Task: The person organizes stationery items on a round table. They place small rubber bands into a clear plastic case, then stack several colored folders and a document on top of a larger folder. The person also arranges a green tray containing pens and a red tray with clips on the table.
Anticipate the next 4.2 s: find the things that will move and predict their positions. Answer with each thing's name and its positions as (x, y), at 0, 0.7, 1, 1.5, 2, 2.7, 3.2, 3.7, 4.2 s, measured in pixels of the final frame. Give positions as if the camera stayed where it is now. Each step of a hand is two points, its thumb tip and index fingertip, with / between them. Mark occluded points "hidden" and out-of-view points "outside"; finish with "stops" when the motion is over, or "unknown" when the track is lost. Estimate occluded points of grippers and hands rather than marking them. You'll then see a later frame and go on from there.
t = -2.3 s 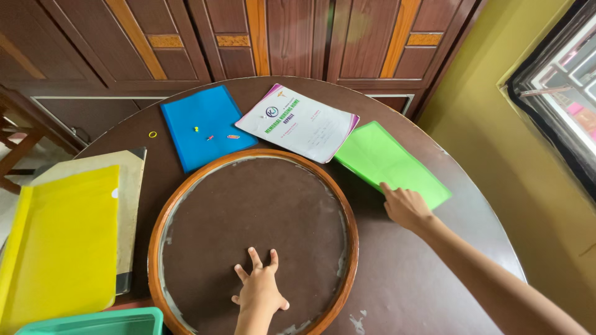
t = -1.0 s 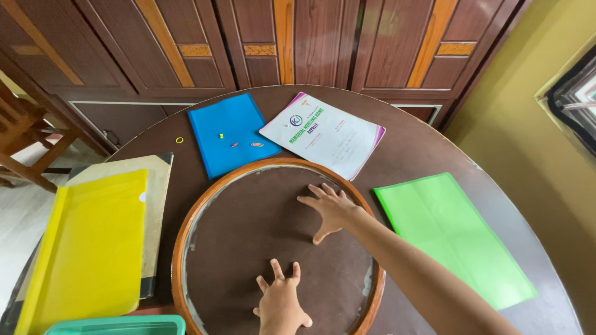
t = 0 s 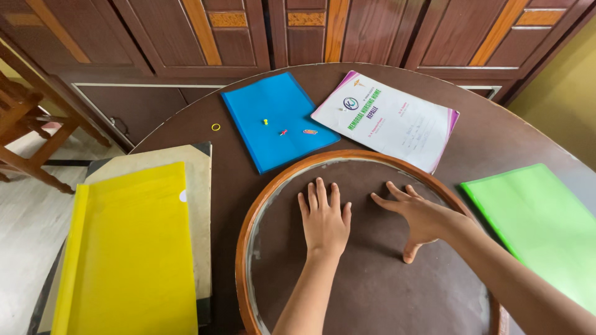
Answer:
pink and orange paper clips: (310, 131) (310, 131) (300, 133) (305, 133) (413, 298) outside outside outside hidden
left hand: (347, 204)/(332, 184) (341, 206)/(324, 185) (339, 208)/(322, 186) (339, 205)/(323, 183) (342, 201)/(332, 192) outside outside outside outside
right hand: (413, 266)/(371, 195) (307, 137)/(306, 126) (304, 134)/(305, 130) (308, 135)/(309, 134) (419, 308)/(411, 294) outside outside outside outside

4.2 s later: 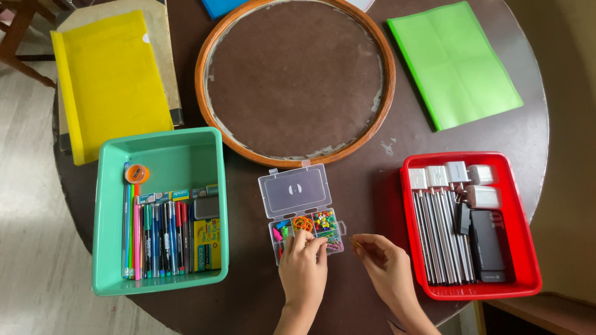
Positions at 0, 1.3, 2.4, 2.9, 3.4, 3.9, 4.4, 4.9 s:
white printed document: (361, 4) (361, 4) (361, 4) (361, 4) (361, 4) (361, 4) outside outside
left hand: (325, 245)/(323, 242) (317, 244)/(313, 237) (285, 117)/(276, 92) (296, 77)/(289, 54) (293, 78)/(285, 50) (294, 77)/(285, 48) (293, 75)/(285, 48) (292, 70)/(285, 45)
right hand: (359, 250)/(356, 239) (343, 242)/(335, 231) (302, 102)/(304, 83) (310, 5)/outside outside outside outside outside

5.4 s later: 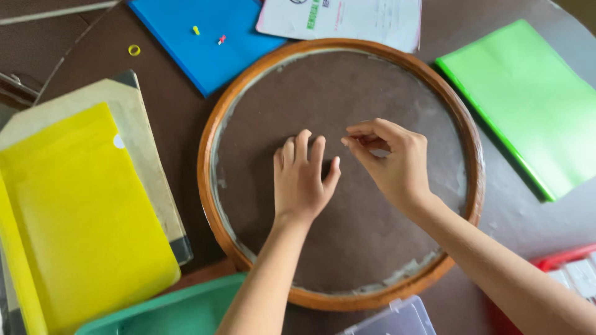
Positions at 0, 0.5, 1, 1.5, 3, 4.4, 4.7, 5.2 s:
small metal safety pin: (345, 138) (432, 280) outside outside hidden hidden hidden hidden
left hand: (336, 159)/(320, 137) (317, 172)/(319, 146) outside outside outside outside outside outside
right hand: (350, 140)/(352, 129) (443, 291)/(440, 279) outside outside outside outside outside outside

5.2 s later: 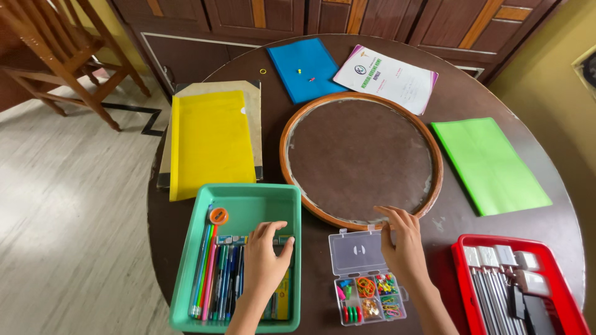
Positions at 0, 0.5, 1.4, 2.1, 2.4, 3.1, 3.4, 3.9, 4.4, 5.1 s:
yellow rubber band: (263, 71) (263, 71) (263, 71) (263, 71) (263, 71) (267, 72) (269, 72) (293, 99) (317, 163) (351, 233)
left hand: (291, 239)/(284, 225) (265, 193)/(262, 180) (292, 98)/(290, 86) (308, 101)/(310, 103) (286, 76)/(287, 72) (258, 73)/(260, 76) (267, 73)/(267, 74) (291, 98)/(292, 100) (314, 162)/(316, 165) (346, 233)/(347, 235)
right hand: (384, 225)/(376, 208) (344, 203)/(340, 188) (326, 170)/(341, 149) (328, 181)/(346, 163) (329, 180)/(345, 160) (325, 174)/(342, 154) (324, 169)/(340, 148) (325, 160)/(343, 142) (336, 171)/(346, 153) (359, 231)/(354, 226)

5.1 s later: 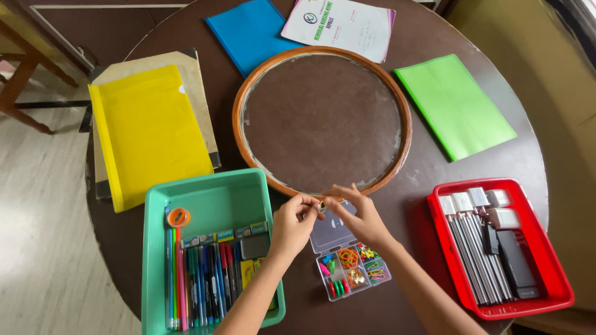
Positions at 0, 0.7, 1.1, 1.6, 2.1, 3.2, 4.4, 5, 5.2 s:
yellow push pin: hidden hidden (328, 287) (360, 278) hidden hidden hidden hidden hidden
clear plastic compartment case: (351, 265) (351, 265) (351, 265) (351, 265) (351, 265) (358, 271) (365, 276) (368, 279) (371, 284)
left hand: (318, 205)/(319, 207) (324, 291)/(326, 273) (322, 275)/(321, 266) (338, 278)/(340, 265) (316, 283)/(318, 270) (348, 291)/(336, 273) (349, 301)/(338, 253) (348, 300)/(339, 251) (355, 306)/(346, 249)
right hand: (330, 201)/(325, 196) (357, 266)/(351, 255) (363, 281)/(352, 270) (364, 284)/(365, 273) (387, 261)/(386, 252) (403, 269)/(392, 243) (384, 291)/(363, 245) stops

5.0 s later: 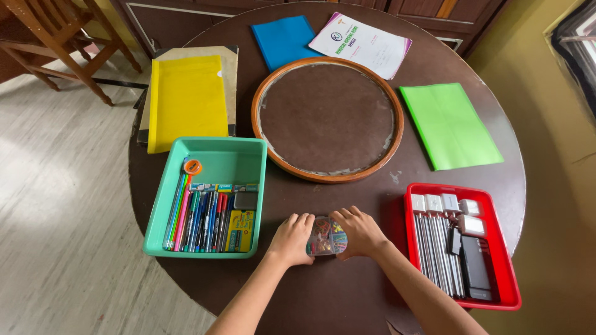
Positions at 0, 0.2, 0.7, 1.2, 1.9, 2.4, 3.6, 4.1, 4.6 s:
clear plastic compartment case: (325, 236) (324, 237) (333, 238) (349, 207) (341, 213) (338, 217) (341, 194) stops
green tray of pens: (209, 196) (209, 196) (208, 200) (242, 233) (314, 256) (324, 257) (322, 250) (349, 252) (350, 252)
left hand: (310, 261)/(310, 218) (313, 264)/(314, 213) (262, 230)/(254, 210) (299, 275)/(291, 250) (363, 306)/(361, 285) (318, 232)/(322, 190) (272, 242)/(265, 223) (291, 255)/(291, 224) (294, 253)/(292, 226)
right hand: (341, 257)/(333, 215) (341, 259)/(335, 216) (350, 262)/(347, 216) (359, 237)/(373, 191) (355, 237)/(362, 187) (352, 240)/(352, 191) (370, 256)/(379, 249) (399, 256)/(403, 251) (403, 254)/(408, 249)

